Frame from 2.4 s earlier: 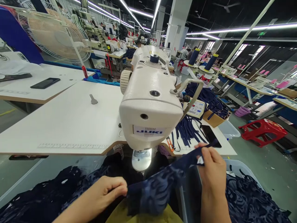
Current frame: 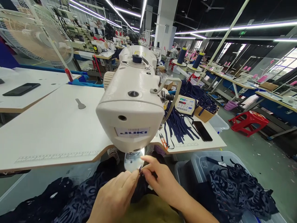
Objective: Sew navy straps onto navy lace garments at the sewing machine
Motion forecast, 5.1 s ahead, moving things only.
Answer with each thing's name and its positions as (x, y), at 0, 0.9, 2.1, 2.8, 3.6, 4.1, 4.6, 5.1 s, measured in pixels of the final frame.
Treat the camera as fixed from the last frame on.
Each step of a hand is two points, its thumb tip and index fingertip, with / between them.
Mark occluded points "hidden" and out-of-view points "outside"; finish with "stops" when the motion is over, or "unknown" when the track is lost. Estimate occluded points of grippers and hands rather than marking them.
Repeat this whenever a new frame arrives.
navy lace garment: (140, 186) (142, 184) (144, 189) (136, 180) (137, 179) (132, 163) (129, 161) (130, 160)
left hand: (134, 182)/(138, 172) (139, 185)/(140, 182) (144, 188)/(144, 185) (143, 187)/(146, 181) (140, 181)/(138, 171) (135, 180)/(144, 168) (137, 172)/(141, 158) (140, 169)/(143, 159)
right hand: (146, 172)/(138, 166) (145, 184)/(142, 183) (146, 182)/(145, 179) (147, 186)/(149, 185) (144, 171)/(145, 171) (141, 157)/(143, 152) unknown

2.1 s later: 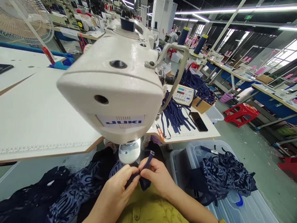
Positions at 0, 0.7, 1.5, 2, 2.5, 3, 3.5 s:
navy lace garment: (139, 178) (131, 171) (131, 170) (127, 155) (123, 152) stops
left hand: (139, 178)/(139, 175) (138, 178)/(141, 172) (134, 172)/(133, 162) (130, 171)/(138, 159) (131, 163)/(136, 149) (135, 160)/(138, 150) (133, 158)/(135, 148)
right hand: (141, 173)/(140, 170) (142, 177)/(144, 175) (139, 162)/(140, 162) (135, 148)/(138, 143) unknown

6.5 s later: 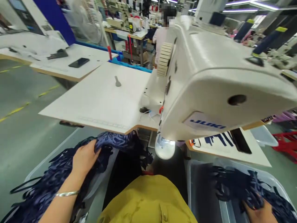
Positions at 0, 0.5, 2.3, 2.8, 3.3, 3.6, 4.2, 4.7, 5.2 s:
navy lace garment: (116, 142) (4, 204) hidden hidden hidden hidden hidden hidden hidden
bundle of navy lace garments: (248, 192) (196, 169) (184, 183) stops
navy lace garment: hidden hidden (149, 168) (172, 161) (169, 151) (171, 153) (171, 152) stops
left hand: (102, 149)/(98, 143) (49, 187)/(39, 182) unknown
right hand: (244, 197)/(252, 198) (180, 177)/(182, 171) (156, 186)/(155, 174) (179, 152)/(181, 159) (178, 146)/(178, 141) (176, 141)/(172, 138) (176, 139)/(171, 139) (175, 139)/(171, 143) (174, 147)/(172, 148)

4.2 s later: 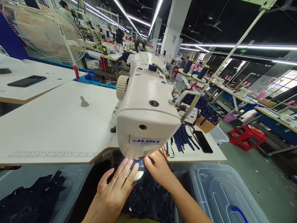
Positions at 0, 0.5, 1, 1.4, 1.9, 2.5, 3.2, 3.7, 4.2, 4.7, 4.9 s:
navy lace garment: (140, 173) (138, 172) (140, 172) (148, 172) (132, 181) (141, 187) (143, 184) hidden hidden hidden (146, 184)
navy strap: (168, 140) (168, 140) (168, 140) (168, 140) (168, 140) (168, 140) (168, 140) (168, 140) (167, 136) (166, 149) (157, 150)
left hand: (135, 179)/(139, 165) (134, 180)/(136, 165) (134, 178)/(136, 164) (136, 182)/(137, 168) (103, 183)/(109, 171) (119, 184)/(138, 170) (120, 183)/(138, 167) unknown
right hand: (145, 157)/(140, 159) (145, 157)/(141, 162) (147, 166)/(146, 167) (159, 167)/(159, 168) (137, 162)/(139, 170) (147, 156)/(146, 157) (147, 154)/(144, 155) (171, 140)/(170, 141) (166, 139)/(169, 140) (161, 154)/(160, 156) (153, 153)/(153, 154)

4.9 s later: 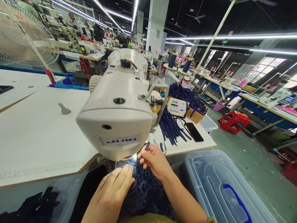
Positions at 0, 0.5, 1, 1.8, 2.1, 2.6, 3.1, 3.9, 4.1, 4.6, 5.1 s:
navy lace garment: (137, 183) (134, 180) (134, 181) (133, 179) (136, 180) (141, 183) (142, 181) (141, 181) (140, 181) (142, 184) (143, 183)
navy strap: (147, 148) (143, 153) (143, 153) (139, 155) hidden hidden hidden hidden hidden hidden hidden
left hand: (128, 189)/(133, 170) (118, 191)/(128, 176) (113, 195)/(126, 181) (121, 192)/(136, 177) (126, 187)/(137, 173) (133, 177)/(135, 165) (133, 177)/(135, 165) (132, 175)/(132, 164) (132, 175)/(130, 164) (131, 176)/(134, 165) (133, 175)/(133, 164)
right hand: (142, 152)/(143, 153) (138, 160)/(138, 153) (138, 154)/(142, 154) (134, 159)/(136, 156) (138, 153)/(138, 157) (135, 150)/(130, 153) (131, 148)/(126, 149) (133, 149)/(126, 150) (133, 149)/(126, 151) (133, 148)/(129, 150) (134, 148)/(128, 149)

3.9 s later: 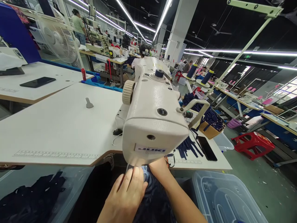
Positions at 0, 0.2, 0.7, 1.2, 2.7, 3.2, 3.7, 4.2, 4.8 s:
navy lace garment: (151, 191) (150, 191) (151, 194) (152, 194) (136, 183) (147, 195) (148, 200) (142, 207) (141, 208)
navy strap: hidden hidden hidden hidden hidden (169, 156) (221, 163) (148, 185) (137, 195)
left hand: (143, 181)/(144, 170) (143, 182)/(142, 169) (142, 183)/(146, 172) (144, 182)/(145, 170) (42, 163)/(54, 165) unknown
right hand: (145, 153)/(138, 153) (145, 154)/(138, 154) (145, 153)/(141, 154) (146, 152)/(140, 152) (144, 155)/(137, 148) (183, 154)/(181, 156) (225, 163)/(218, 161) (152, 187)/(150, 187) (140, 200)/(138, 199)

